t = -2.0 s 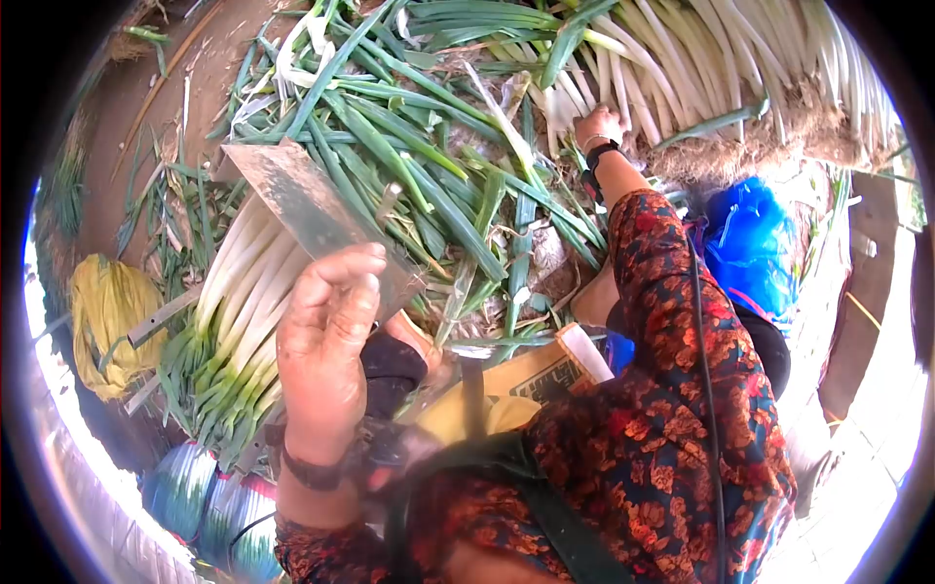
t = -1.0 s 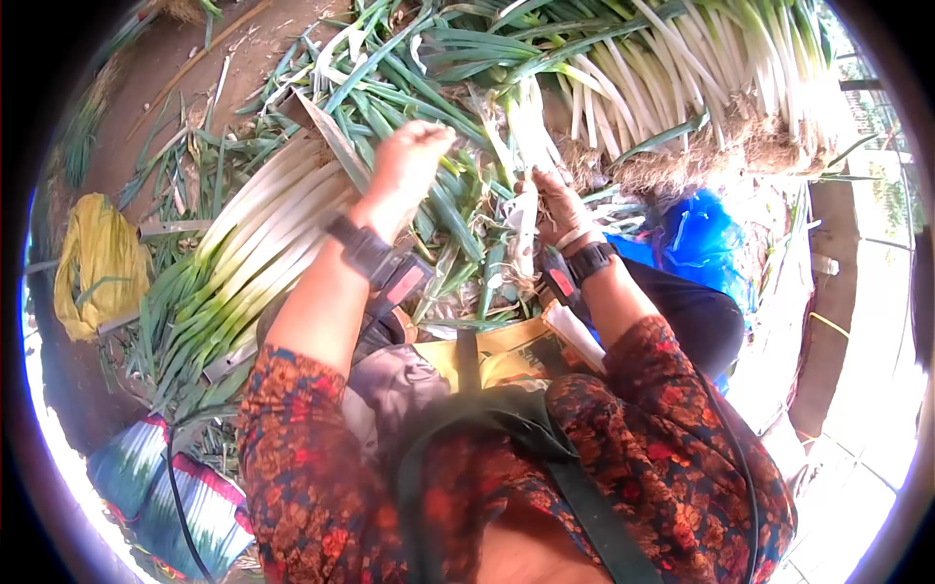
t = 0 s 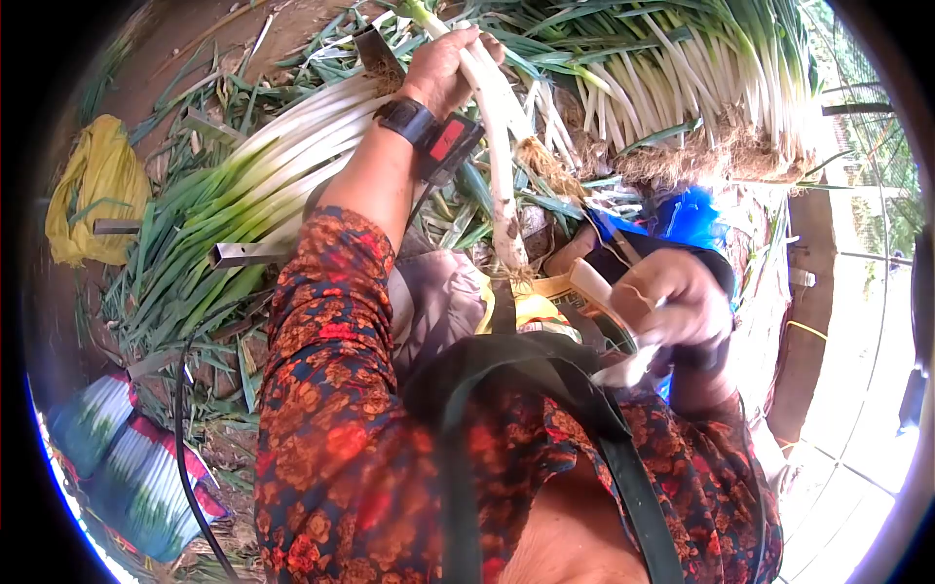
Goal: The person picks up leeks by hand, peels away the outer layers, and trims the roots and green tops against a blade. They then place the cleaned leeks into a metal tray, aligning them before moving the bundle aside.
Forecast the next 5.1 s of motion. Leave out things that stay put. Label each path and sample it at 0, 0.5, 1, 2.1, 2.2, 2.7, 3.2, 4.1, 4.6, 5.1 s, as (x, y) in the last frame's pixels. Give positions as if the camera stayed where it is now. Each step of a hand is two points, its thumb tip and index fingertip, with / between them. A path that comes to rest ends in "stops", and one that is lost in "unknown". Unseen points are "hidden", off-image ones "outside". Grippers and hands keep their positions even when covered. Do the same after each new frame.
pair of leeks: (491, 96) (514, 116) (519, 112) (517, 115) (523, 113) (535, 155) (547, 150) (492, 134) (495, 126) (490, 139)
left hand: (476, 31)/(482, 37) (528, 69)/(530, 67) (462, 34)/(475, 39) (494, 54)/(489, 54) (504, 62)/(504, 66) (523, 96)/(525, 101) (500, 51)/(510, 59) (462, 41)/(467, 42) (473, 37)/(483, 34) (469, 46)/(470, 51)
right hand: (635, 305)/(636, 316) (526, 132)/(528, 142) (571, 221)/(531, 202) (579, 133)/(567, 147) (536, 130)/(533, 145) (556, 202)/(537, 218) (599, 334)/(607, 299) (532, 148)/(529, 169) (495, 47)/(486, 48) (505, 59)/(508, 46)

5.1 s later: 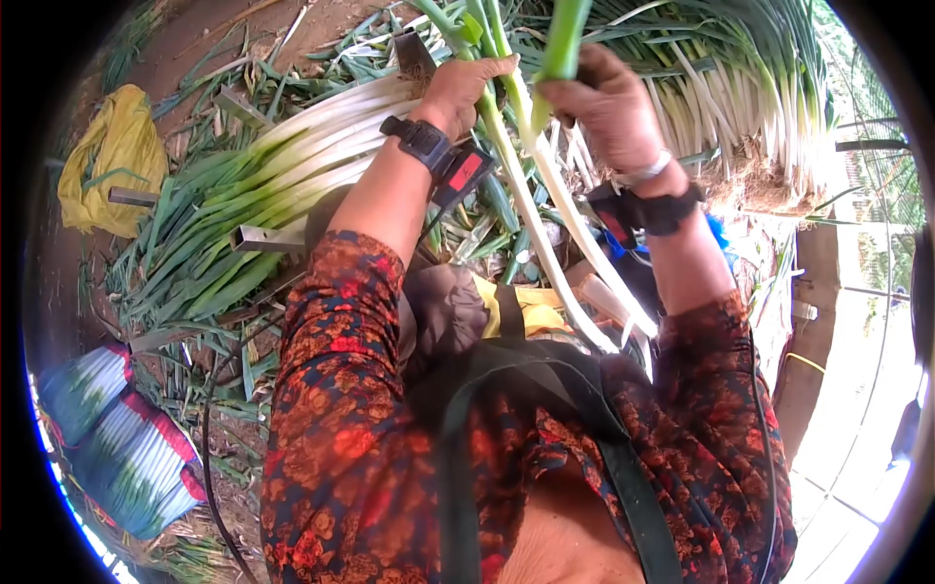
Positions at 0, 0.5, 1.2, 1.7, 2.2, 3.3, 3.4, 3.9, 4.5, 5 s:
pair of leeks: (529, 153) (536, 148) (533, 138) (451, 129) (163, 192) (319, 108) (334, 101) hidden hidden hidden
small bunch of leeks: hidden hidden (568, 132) (568, 132) (568, 132) (568, 132) (568, 132) (570, 133) (570, 111) (638, 135)
left hand: (515, 61)/(514, 65) (526, 62)/(532, 57) (508, 41)/(525, 38) (353, 30)/(370, 24) (98, 223)/(102, 226) (238, 181)/(239, 163) (229, 158)/(232, 140) (521, 92)/(527, 90) (526, 87)/(526, 84) (577, 106)/(586, 145)
right hand: (554, 79)/(557, 66) (558, 120)/(542, 125) (595, 207)/(597, 198) (558, 259)/(566, 207) (327, 124)/(298, 97) (356, 135)/(342, 122) (400, 128)/(388, 112) (567, 168)/(570, 171) (559, 133)/(563, 140) (669, 200)/(655, 203)

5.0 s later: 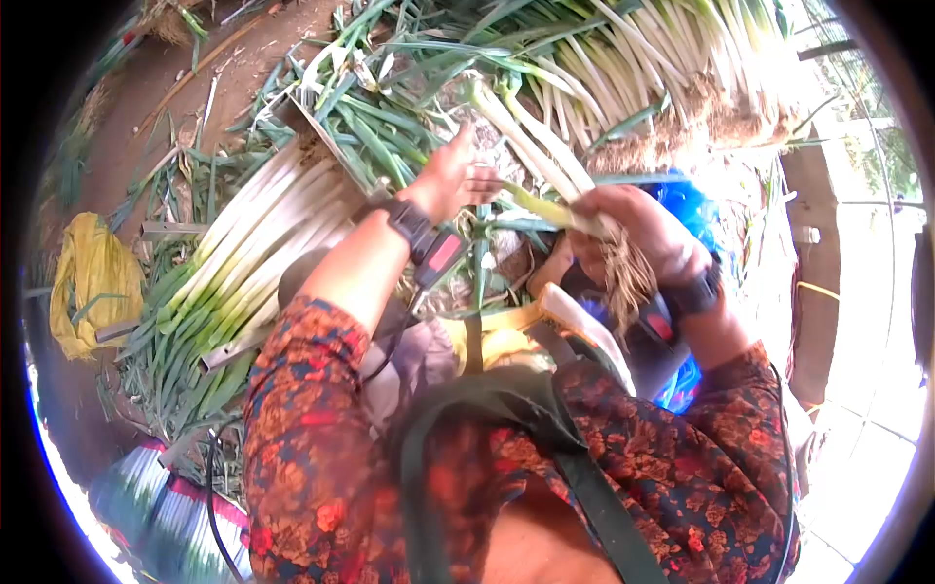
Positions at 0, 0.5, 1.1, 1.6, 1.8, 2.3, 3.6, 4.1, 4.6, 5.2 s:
small bunch of leeks: (529, 146) (506, 200) (402, 193) (390, 164) (385, 158) (362, 174) (222, 256) (217, 258) hidden hidden
left hand: (466, 122)/(493, 158) (453, 91)/(458, 88) (343, 111)/(350, 103) (285, 125)/(297, 122) (289, 123)/(301, 120) (270, 124)/(285, 115) (210, 293)/(192, 277) (210, 281)/(196, 266) (169, 324)/(165, 321) (172, 359)/(163, 355)
right hand: (585, 216)/(572, 221) (567, 315)/(562, 298) (497, 225)/(494, 219) (552, 170)/(564, 152) (478, 209)/(502, 146) (500, 252)/(508, 226) (292, 195)/(290, 173) (259, 223)/(265, 174) unknown

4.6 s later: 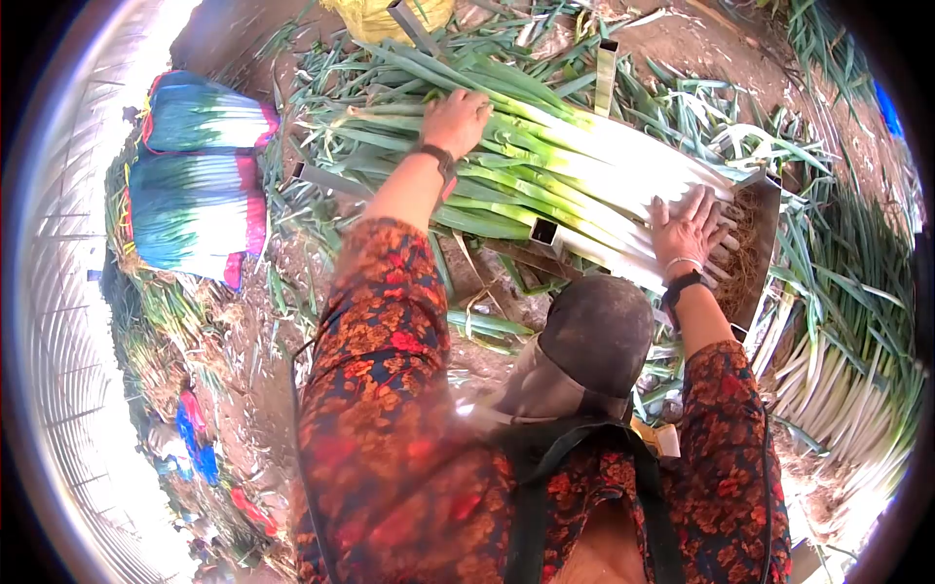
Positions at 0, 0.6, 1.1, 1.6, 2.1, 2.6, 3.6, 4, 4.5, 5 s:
pair of thick leeks: (776, 347) (776, 347) (776, 347) (776, 347) (776, 347) (785, 339) (793, 514) (778, 470) (819, 410) (816, 364)
left hand: (489, 112)/(486, 103) (453, 135)/(449, 119) (440, 142)/(432, 143) (521, 143)/(524, 111) (642, 106)/(649, 59) (800, 367)/(805, 349) (815, 372)/(804, 397) (833, 409)/(835, 400) (876, 368)/(875, 344) (861, 331)/(854, 317)

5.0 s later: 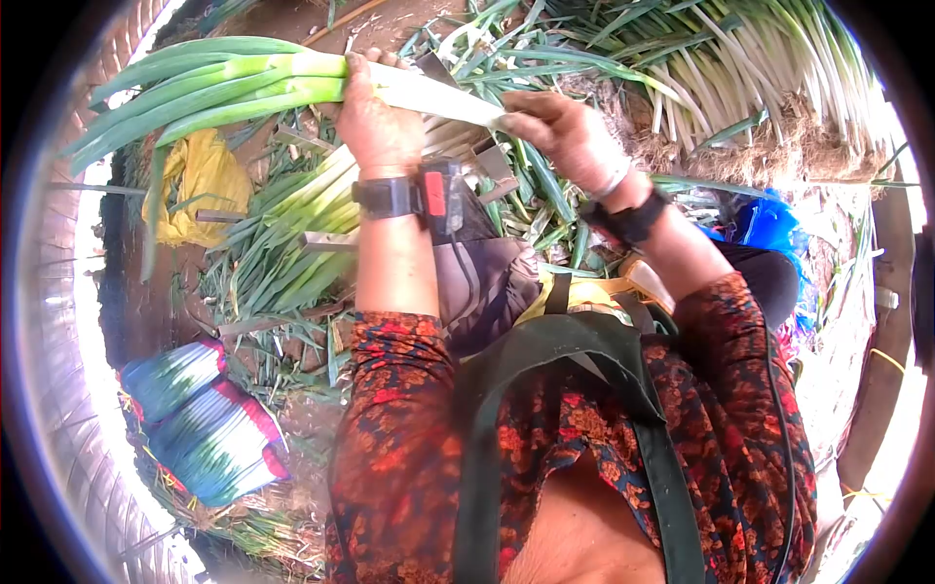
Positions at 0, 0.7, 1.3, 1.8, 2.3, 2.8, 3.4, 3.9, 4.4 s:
pair of thick leeks: (409, 91) (408, 126) (383, 142) (357, 151) (387, 135) (449, 131) (261, 143) (345, 154) (346, 160)
left hand: (347, 59)/(364, 56) (335, 87)/(355, 76) (278, 127)/(300, 115) (250, 159)/(249, 140) (346, 178)/(347, 190) (377, 148)/(374, 132) (206, 196)/(196, 175) (302, 188)/(296, 162) (309, 187)/(303, 163)
right hand: (518, 123)/(518, 102) (534, 118)/(520, 131) (641, 124)/(641, 135) (553, 168)/(545, 150) (579, 176)/(564, 139) (659, 195)/(650, 151) (365, 92)/(357, 70) (405, 107)/(405, 93) (380, 125)/(388, 100)

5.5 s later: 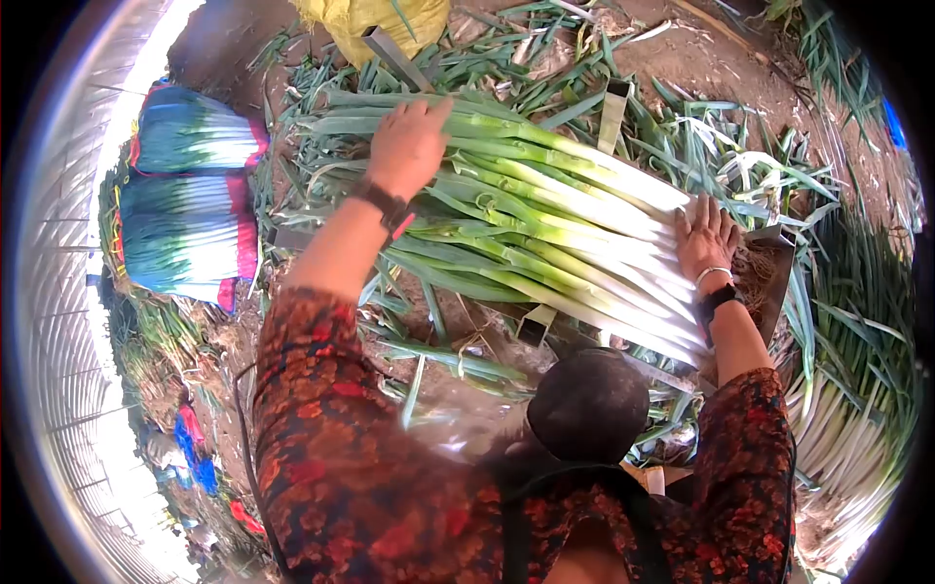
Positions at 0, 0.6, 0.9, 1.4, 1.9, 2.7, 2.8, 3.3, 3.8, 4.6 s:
pair of leeks with long roots: hidden hidden hidden (845, 507) (826, 426) (791, 510) (787, 524) (779, 512) (778, 532) hidden
single thin leek: (804, 371) (804, 371) (804, 371) (804, 371) (804, 371) (804, 371) (804, 371) (803, 392) (814, 408) (796, 491)
left hand: (447, 146)/(444, 112) (428, 133)/(437, 123) (490, 61)/(484, 39) (770, 493)/(786, 478) (790, 455)/(797, 446) (793, 428)/(774, 452) (807, 428)/(795, 449) (812, 442)/(808, 438) (825, 429)/(820, 425) (743, 276)/(746, 244)

